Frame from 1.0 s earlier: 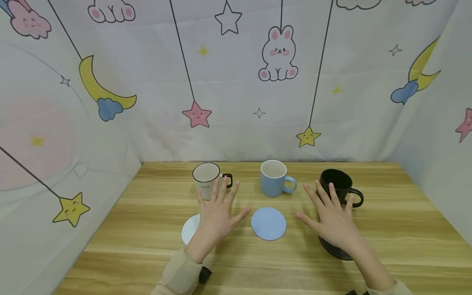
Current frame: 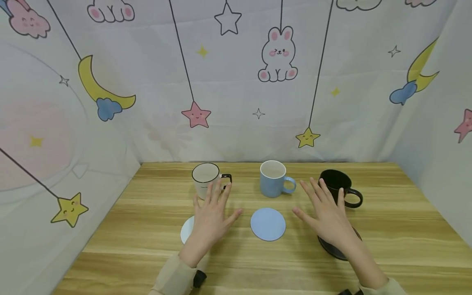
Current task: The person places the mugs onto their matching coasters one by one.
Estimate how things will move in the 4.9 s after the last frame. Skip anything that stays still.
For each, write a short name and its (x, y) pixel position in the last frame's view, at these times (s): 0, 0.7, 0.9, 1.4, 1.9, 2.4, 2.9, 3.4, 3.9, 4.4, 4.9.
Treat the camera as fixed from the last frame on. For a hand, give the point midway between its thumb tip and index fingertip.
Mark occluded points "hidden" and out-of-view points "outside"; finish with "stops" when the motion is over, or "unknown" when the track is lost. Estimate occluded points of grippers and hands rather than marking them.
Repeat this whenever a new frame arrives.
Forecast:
left hand: (232, 196) (227, 197) (226, 198) (222, 199) (216, 199) (213, 203) (210, 207) (205, 209) (202, 211) (199, 216) (197, 221)
right hand: (291, 193) (289, 192) (288, 192) (285, 190) (281, 189) (278, 188) (273, 186) (267, 182) (262, 181) (257, 180) (251, 179)

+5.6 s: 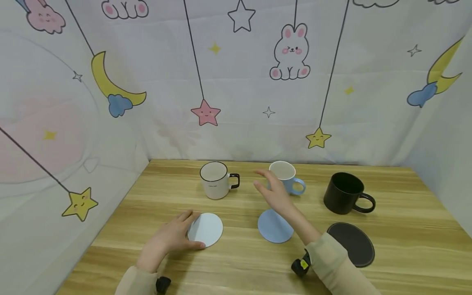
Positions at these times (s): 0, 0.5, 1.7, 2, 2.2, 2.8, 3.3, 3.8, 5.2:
right hand: (250, 175) (247, 174) (234, 174) (230, 173) (229, 173) (226, 173) (226, 173) stops

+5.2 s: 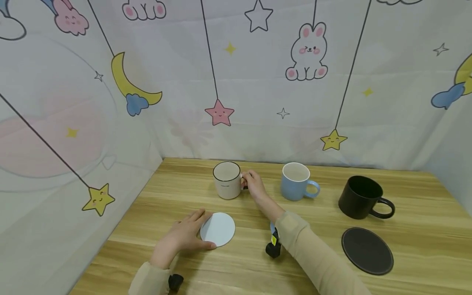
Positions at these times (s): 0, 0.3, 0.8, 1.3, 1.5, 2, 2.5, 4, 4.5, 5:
white mug with black rim and handle: (228, 180) (227, 180) (228, 180) (229, 181) (228, 181) (230, 181) (231, 182) (223, 191) (223, 195) (223, 198)
right hand: (240, 176) (239, 176) (239, 176) (240, 177) (241, 177) (242, 177) (243, 179) (239, 187) (239, 189) (240, 192)

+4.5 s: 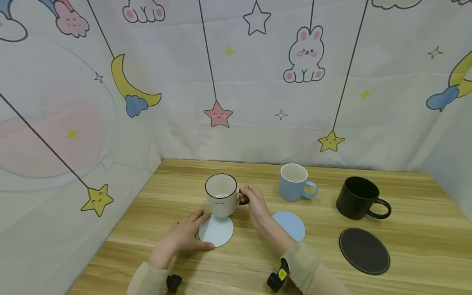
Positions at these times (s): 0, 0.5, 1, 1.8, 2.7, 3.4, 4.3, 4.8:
white mug with black rim and handle: (222, 195) (222, 198) (222, 202) (218, 207) (215, 214) (213, 219) stops
right hand: (238, 190) (238, 192) (239, 195) (235, 200) (233, 205) (232, 209) (231, 211) (228, 212)

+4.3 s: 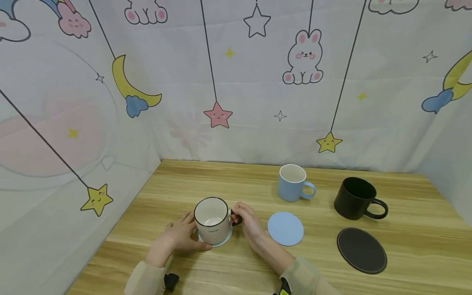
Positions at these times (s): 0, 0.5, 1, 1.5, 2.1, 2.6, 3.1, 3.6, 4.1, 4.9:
right hand: (231, 210) (228, 211) (227, 212) (227, 209) (231, 209) (238, 211) (241, 212) (249, 215) (257, 217) (273, 218)

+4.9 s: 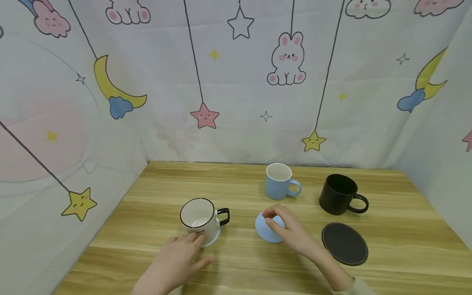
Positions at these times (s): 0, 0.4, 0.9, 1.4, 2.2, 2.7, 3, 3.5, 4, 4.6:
left hand: (208, 247) (217, 247) (232, 243) (242, 238) (252, 226) (256, 223) stops
right hand: (259, 216) (263, 213) (272, 208) (278, 205) (291, 197) (297, 186) (296, 184) (294, 182) (291, 181) (288, 180)

